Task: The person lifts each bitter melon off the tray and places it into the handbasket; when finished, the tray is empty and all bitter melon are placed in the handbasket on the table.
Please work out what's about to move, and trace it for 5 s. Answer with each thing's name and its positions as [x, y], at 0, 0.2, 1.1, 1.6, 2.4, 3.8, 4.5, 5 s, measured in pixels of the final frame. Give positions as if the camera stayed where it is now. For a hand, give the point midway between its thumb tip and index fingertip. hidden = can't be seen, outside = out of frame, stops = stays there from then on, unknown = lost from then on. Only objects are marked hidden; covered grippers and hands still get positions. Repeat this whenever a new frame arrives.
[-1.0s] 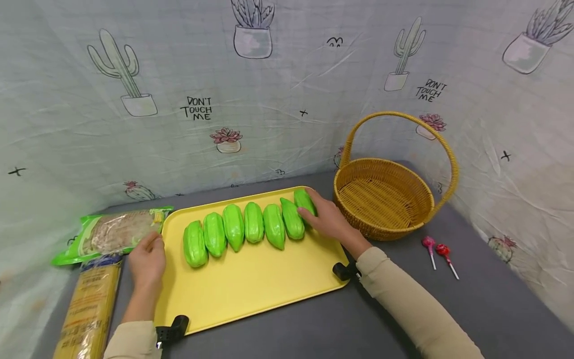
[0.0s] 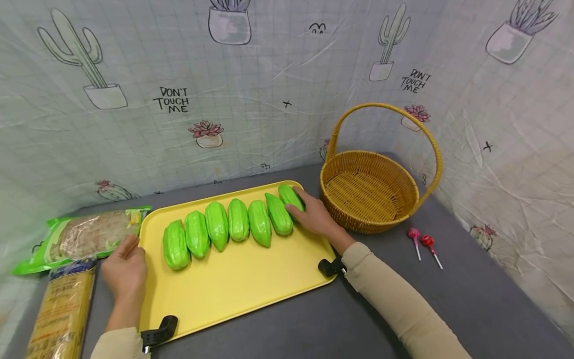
green bitter melon: [291, 198] [291, 198] [292, 193] [314, 183] [354, 177] [357, 186] stops
right hand: [288, 195] [289, 195] [291, 189] [314, 178] [355, 171] [358, 176] [346, 166] [308, 167]

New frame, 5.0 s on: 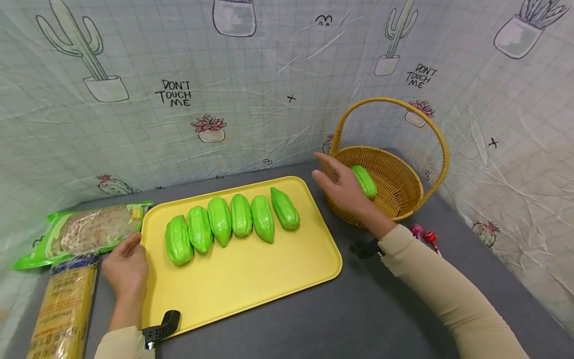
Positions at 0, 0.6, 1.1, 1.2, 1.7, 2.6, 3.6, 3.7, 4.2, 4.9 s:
green bitter melon: [285, 208] [285, 208] [281, 208] [282, 206] [283, 207] [284, 207] [292, 192] [298, 186] [331, 169] [344, 180]
right hand: [313, 163] [281, 189] [275, 196] [275, 197] [276, 201] [278, 203] [288, 188] [294, 182] [331, 164] [341, 172]

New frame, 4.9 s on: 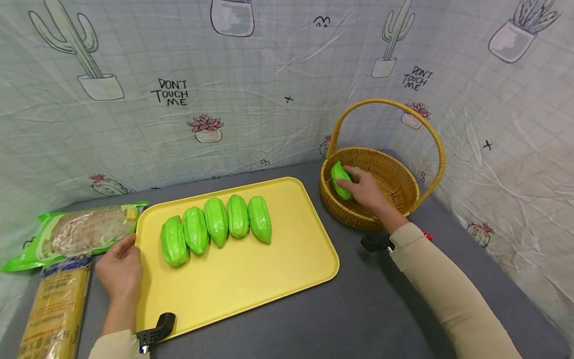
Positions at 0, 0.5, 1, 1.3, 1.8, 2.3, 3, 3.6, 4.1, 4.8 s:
green bitter melon: [342, 181] [349, 182] stops
right hand: [338, 172] [346, 173] [352, 175] [351, 175] [352, 175] [352, 174] [325, 167] [270, 194] [254, 207] unknown

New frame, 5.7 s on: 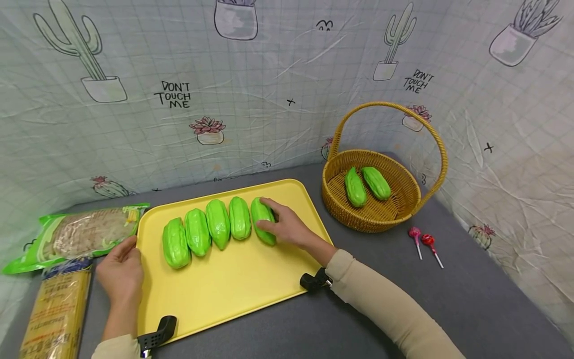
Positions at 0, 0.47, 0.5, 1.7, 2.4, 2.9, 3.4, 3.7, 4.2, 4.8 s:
green bitter melon: [263, 220] [269, 216] [269, 215] [321, 181] [333, 177] [336, 182] [337, 185] [339, 185] [349, 187] [348, 188]
right hand: [256, 210] [264, 204] [264, 203] [318, 170] [332, 165] [334, 169] [333, 176] [336, 175] [345, 175] [343, 179]

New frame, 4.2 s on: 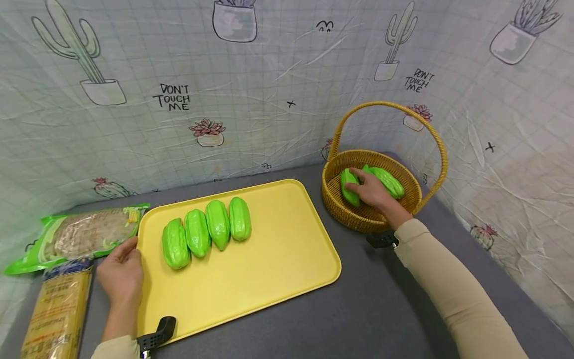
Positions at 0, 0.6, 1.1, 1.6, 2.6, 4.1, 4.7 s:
right hand: [346, 175] [344, 180] [345, 181] [348, 178] [316, 169] [236, 211] [230, 213]

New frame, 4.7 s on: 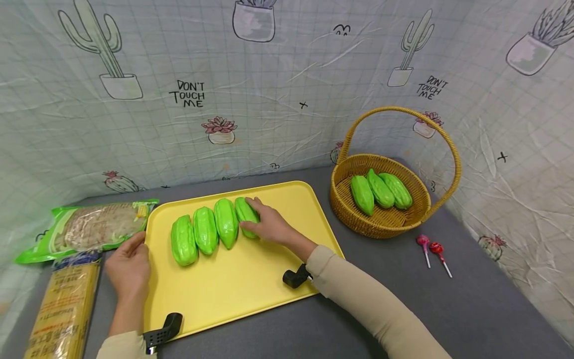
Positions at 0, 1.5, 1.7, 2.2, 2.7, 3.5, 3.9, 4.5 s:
green bitter melon: [247, 217] [258, 215] [262, 213] [277, 202] [302, 188] [335, 180] [344, 180] [348, 184]
right hand: [241, 210] [252, 206] [258, 204] [272, 195] [300, 179] [334, 171] [344, 170] [347, 176]

